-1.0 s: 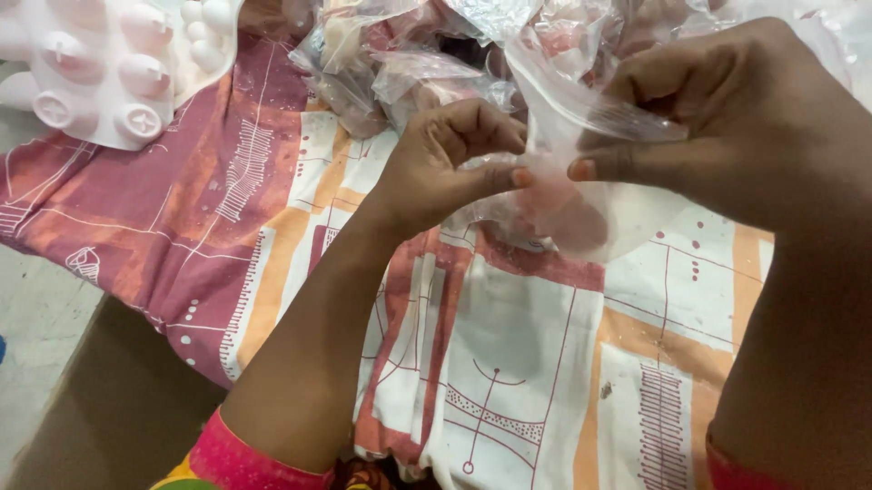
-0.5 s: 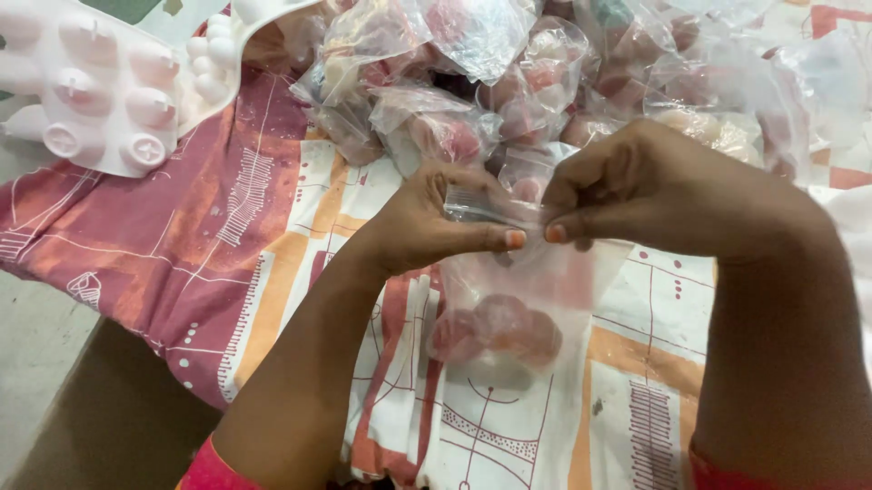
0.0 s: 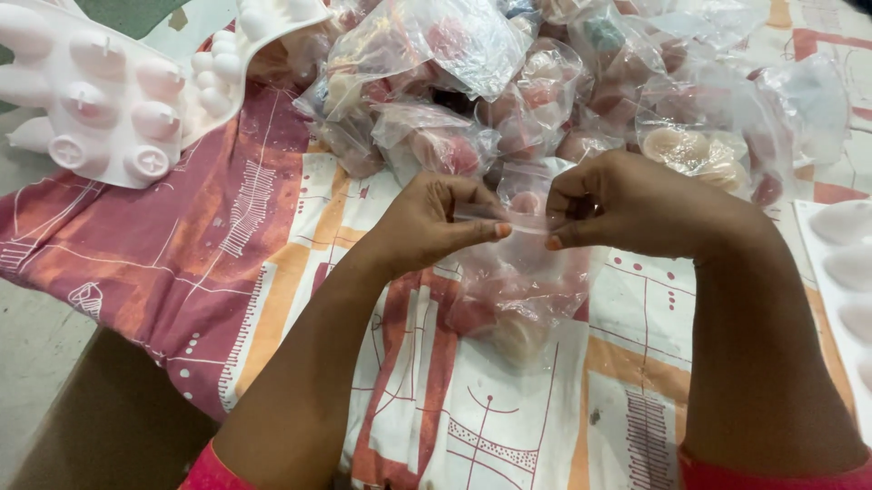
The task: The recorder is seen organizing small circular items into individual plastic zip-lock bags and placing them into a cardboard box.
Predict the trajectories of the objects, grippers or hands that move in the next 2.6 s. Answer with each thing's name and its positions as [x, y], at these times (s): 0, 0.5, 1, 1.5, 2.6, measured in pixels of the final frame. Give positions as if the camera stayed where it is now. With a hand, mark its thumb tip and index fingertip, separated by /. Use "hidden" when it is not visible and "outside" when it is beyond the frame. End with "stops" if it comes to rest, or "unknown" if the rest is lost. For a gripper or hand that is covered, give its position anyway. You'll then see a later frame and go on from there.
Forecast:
clear zip-lock bag of pink and cream round pieces: [515, 287] [514, 291] [511, 287] [505, 276] [501, 272]
left hand: [503, 235]/[502, 227] [511, 244]/[503, 236] [508, 241]/[499, 231] [490, 225]/[482, 221] [470, 217]/[445, 210]
right hand: [544, 248]/[564, 241] [530, 245]/[540, 237] [535, 244]/[542, 236] [555, 228]/[578, 228] [544, 221]/[549, 220]

